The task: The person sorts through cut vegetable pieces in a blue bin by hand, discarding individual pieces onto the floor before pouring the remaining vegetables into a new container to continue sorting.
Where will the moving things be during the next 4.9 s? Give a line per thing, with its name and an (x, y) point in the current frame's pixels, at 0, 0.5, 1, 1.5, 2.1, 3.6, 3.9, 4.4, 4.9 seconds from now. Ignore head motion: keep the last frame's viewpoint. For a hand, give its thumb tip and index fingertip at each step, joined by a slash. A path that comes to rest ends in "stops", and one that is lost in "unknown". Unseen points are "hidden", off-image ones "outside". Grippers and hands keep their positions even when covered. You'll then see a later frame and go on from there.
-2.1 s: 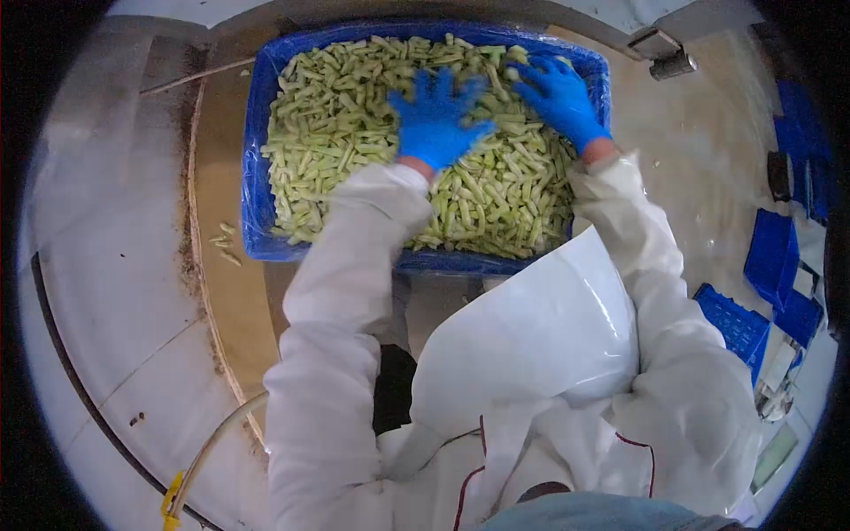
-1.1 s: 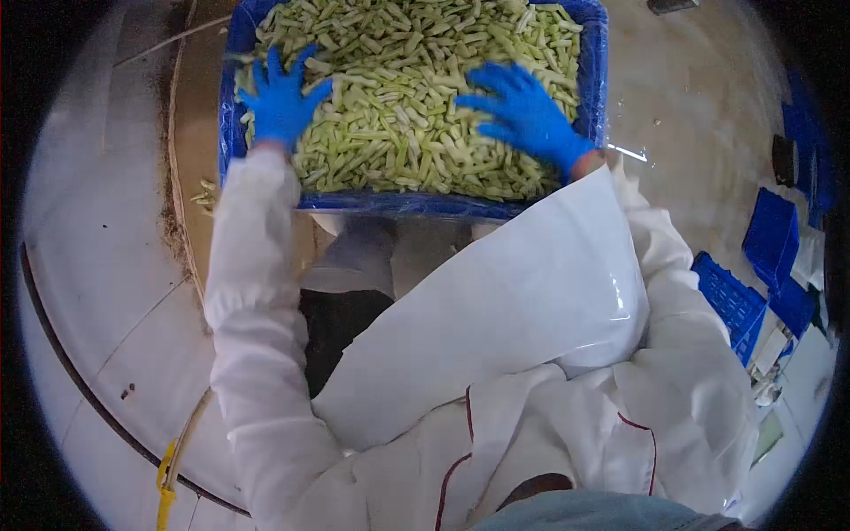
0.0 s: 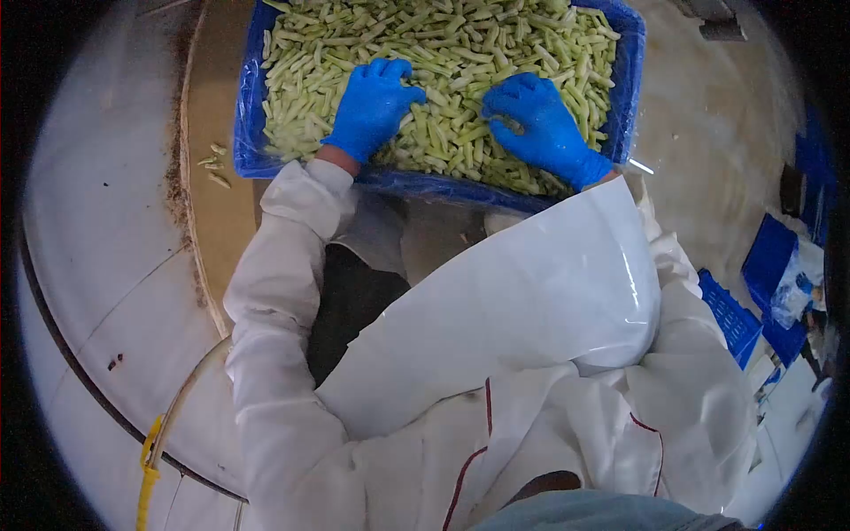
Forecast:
pale green vegetable piece: hidden (457, 121) (523, 99) hidden hidden hidden hidden hidden hidden
pale green vegetable piece: hidden hidden hidden hidden hidden (412, 54) (420, 53) (451, 107) hidden
left hand: (403, 103)/(423, 94) (445, 135)/(445, 125) (404, 145)/(400, 131) (426, 23)/outside (376, 135)/(401, 109) (395, 76)/(388, 68) (323, 73)/(331, 63) (437, 136)/(427, 123) (352, 45)/(337, 22)
right hand: (500, 123)/(492, 108) (474, 121)/(475, 115) (508, 109)/(498, 109) (442, 84)/(430, 48) (563, 121)/(560, 87) (431, 54)/(429, 46) (442, 67)/(437, 77) (462, 105)/(453, 135) (475, 68)/(463, 45)

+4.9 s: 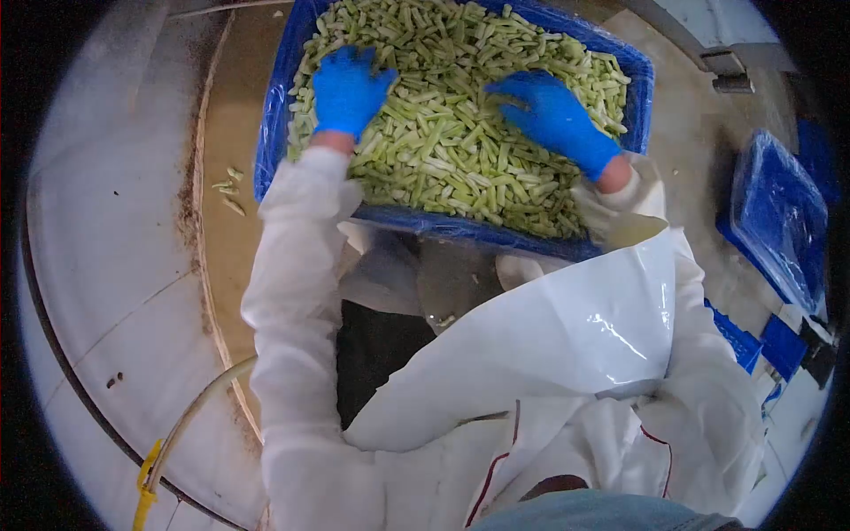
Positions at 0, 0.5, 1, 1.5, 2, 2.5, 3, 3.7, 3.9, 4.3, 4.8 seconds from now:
blue plastic-lined bin: (456, 114) (456, 114) (472, 114) (475, 106) (468, 102) (465, 108) (444, 113) (543, 159) (572, 133) stops
blue plastic-lined bin: (778, 222) (778, 222) (778, 222) (778, 222) (778, 222) (778, 222) (778, 222) (778, 222) (778, 222) outside outside
left hand: (383, 82)/(369, 56) (440, 175)/(463, 141) (298, 107)/(281, 120) (283, 110)/(264, 125) (289, 103)/(277, 111) (331, 147)/(334, 154) (228, 125)/(239, 120) (209, 68)/(217, 65) (208, 50)/(218, 48) (224, 51)/(223, 46) (185, 51)/(179, 51)
right hand: (503, 115)/(492, 91) (540, 205)/(519, 171) (627, 167)/(639, 158) (613, 199)/(610, 182) (615, 200)/(613, 183) (563, 79)/(575, 67) (280, 38)/(290, 33) (378, 184)/(392, 181) (430, 109)/(451, 111) outside (300, 5)/(291, 9)

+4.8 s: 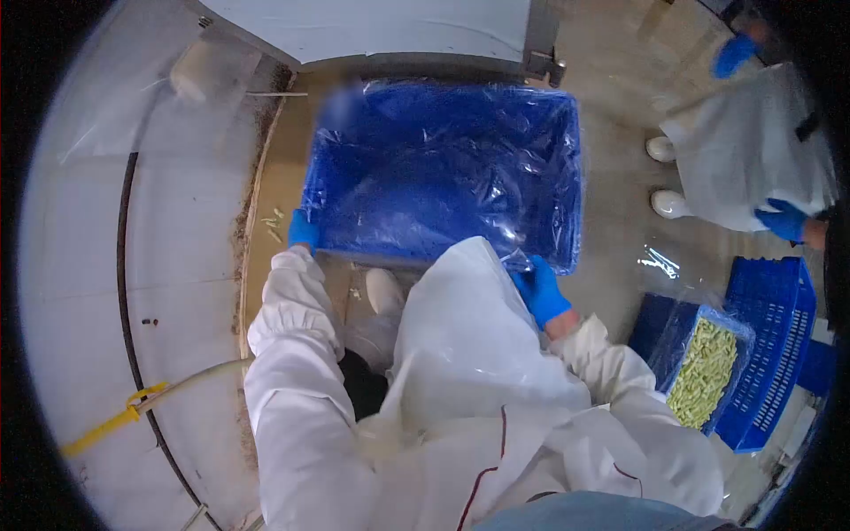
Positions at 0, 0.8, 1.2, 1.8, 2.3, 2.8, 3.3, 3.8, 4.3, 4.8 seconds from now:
blue plastic-lined bin: (445, 175) (442, 168) (459, 160) (555, 214) hidden hidden hidden hidden (499, 186) (518, 190)
left hand: (318, 219)/(306, 212) (304, 208)/(298, 212) (309, 207)/(301, 202) (473, 169)/(461, 150) unknown
right hand: (528, 261)/(515, 260) (580, 249)/(579, 251) (562, 211)/(575, 191) (709, 297)/(717, 293) (677, 432)/(692, 425) (696, 407)/(708, 408) (665, 448)/(675, 441) (676, 414)/(689, 403) (622, 299)/(621, 297) (613, 313)/(612, 308)

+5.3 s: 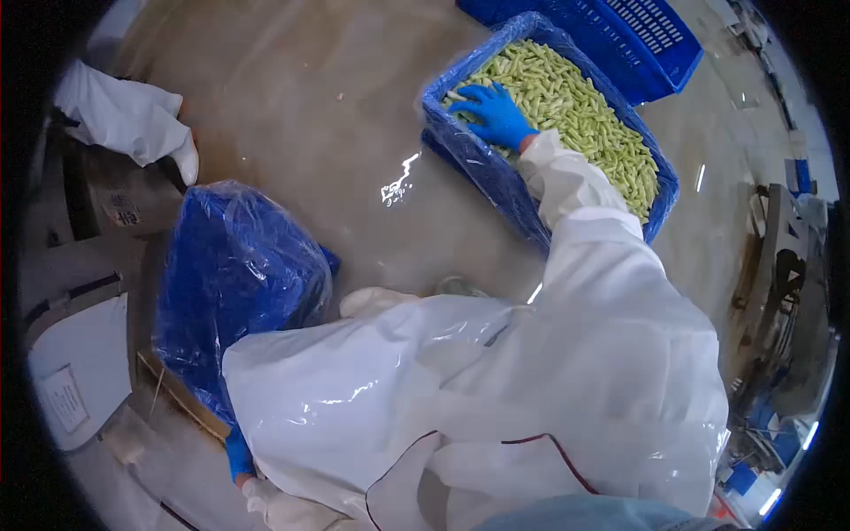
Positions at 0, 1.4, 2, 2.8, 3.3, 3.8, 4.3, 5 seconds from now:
blue plastic-lined bin: hidden hidden (237, 288) (225, 326) stops
right hand: (472, 118)/(467, 105) (493, 113)/(485, 104) (493, 119)/(487, 106) (312, 412)/(301, 403) (197, 458)/(205, 455) (195, 465)/(201, 461) (214, 342)/(211, 336) (259, 360)/(259, 361)

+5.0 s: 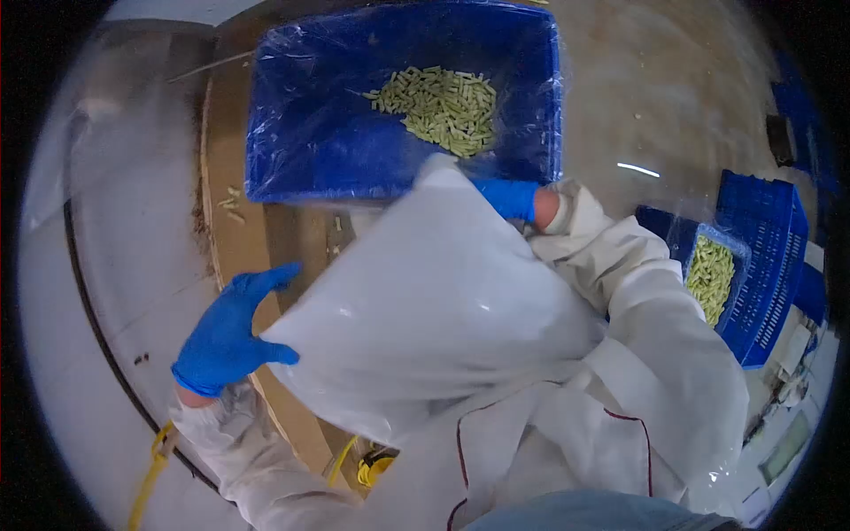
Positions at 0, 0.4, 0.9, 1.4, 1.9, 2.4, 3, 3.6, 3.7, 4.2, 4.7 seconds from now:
pale green vegetable piece: hidden hidden hidden hidden (442, 94) (374, 129) (380, 143) hidden hidden hidden hidden
pale green vegetable piece: hidden hidden hidden hidden hidden hidden hidden hidden hidden (375, 139) (305, 112)
left hand: (305, 356)/(294, 278) (398, 170)/(404, 167) (388, 168)/(379, 170) (344, 183)/(338, 181) (340, 143)/(339, 134) (373, 133)/(374, 119) (296, 149)/(302, 153) (260, 231)/(256, 218) (260, 213)/(256, 202) (341, 148)/(347, 138) (310, 118)/(318, 122)
right hand: (447, 205)/(433, 201) (461, 134)/(454, 128) (403, 145)/(389, 128) (450, 100)/(450, 85) (427, 97)/(433, 92) (379, 130)/(376, 135) (388, 136)/(385, 146) (391, 119)/(384, 115) (371, 126)/(357, 123) (377, 142)/(372, 129) (396, 151)/(388, 146)

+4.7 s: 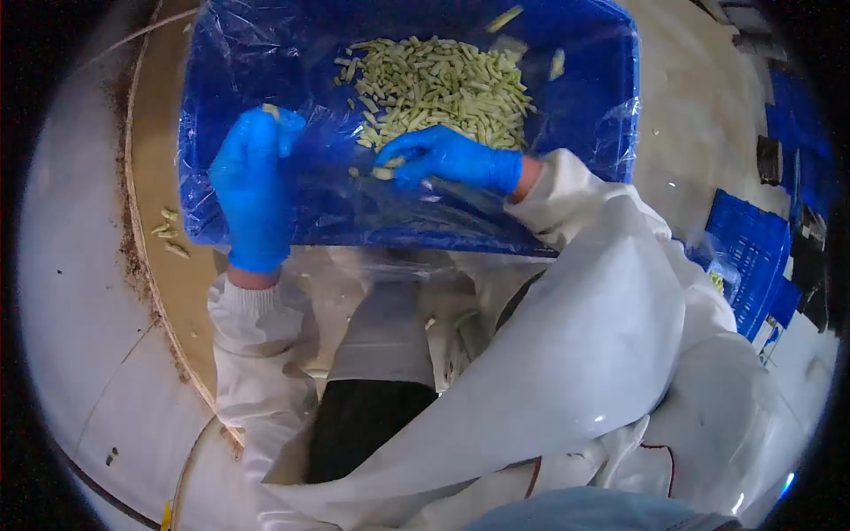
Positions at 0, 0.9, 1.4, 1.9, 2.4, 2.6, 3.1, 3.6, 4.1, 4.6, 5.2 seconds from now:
pale green vegetable piece: (271, 112) (292, 168) hidden hidden hidden hidden hidden hidden hidden hidden hidden
pale green vegetable piece: hidden hidden hidden hidden hidden hidden hidden hidden (365, 140) (360, 253) hidden
left hand: (281, 124)/(294, 129) (297, 170)/(288, 171) (274, 192)/(264, 186) (388, 199)/(380, 187) (305, 150)/(290, 127) (306, 165)/(290, 145) (297, 170)/(289, 159) (291, 169)/(284, 177) (310, 171)/(299, 174) (349, 223)/(364, 228) (275, 175)/(266, 172)
right hand: (408, 168)/(394, 158) (445, 131)/(439, 129) (426, 71)/(420, 60) (387, 202)/(378, 191) (426, 152)/(411, 124) (459, 92)/(491, 50) (436, 159)/(407, 138) (459, 125)/(458, 122) (366, 142)/(361, 131) (422, 237)/(408, 244) (350, 129)/(329, 124)

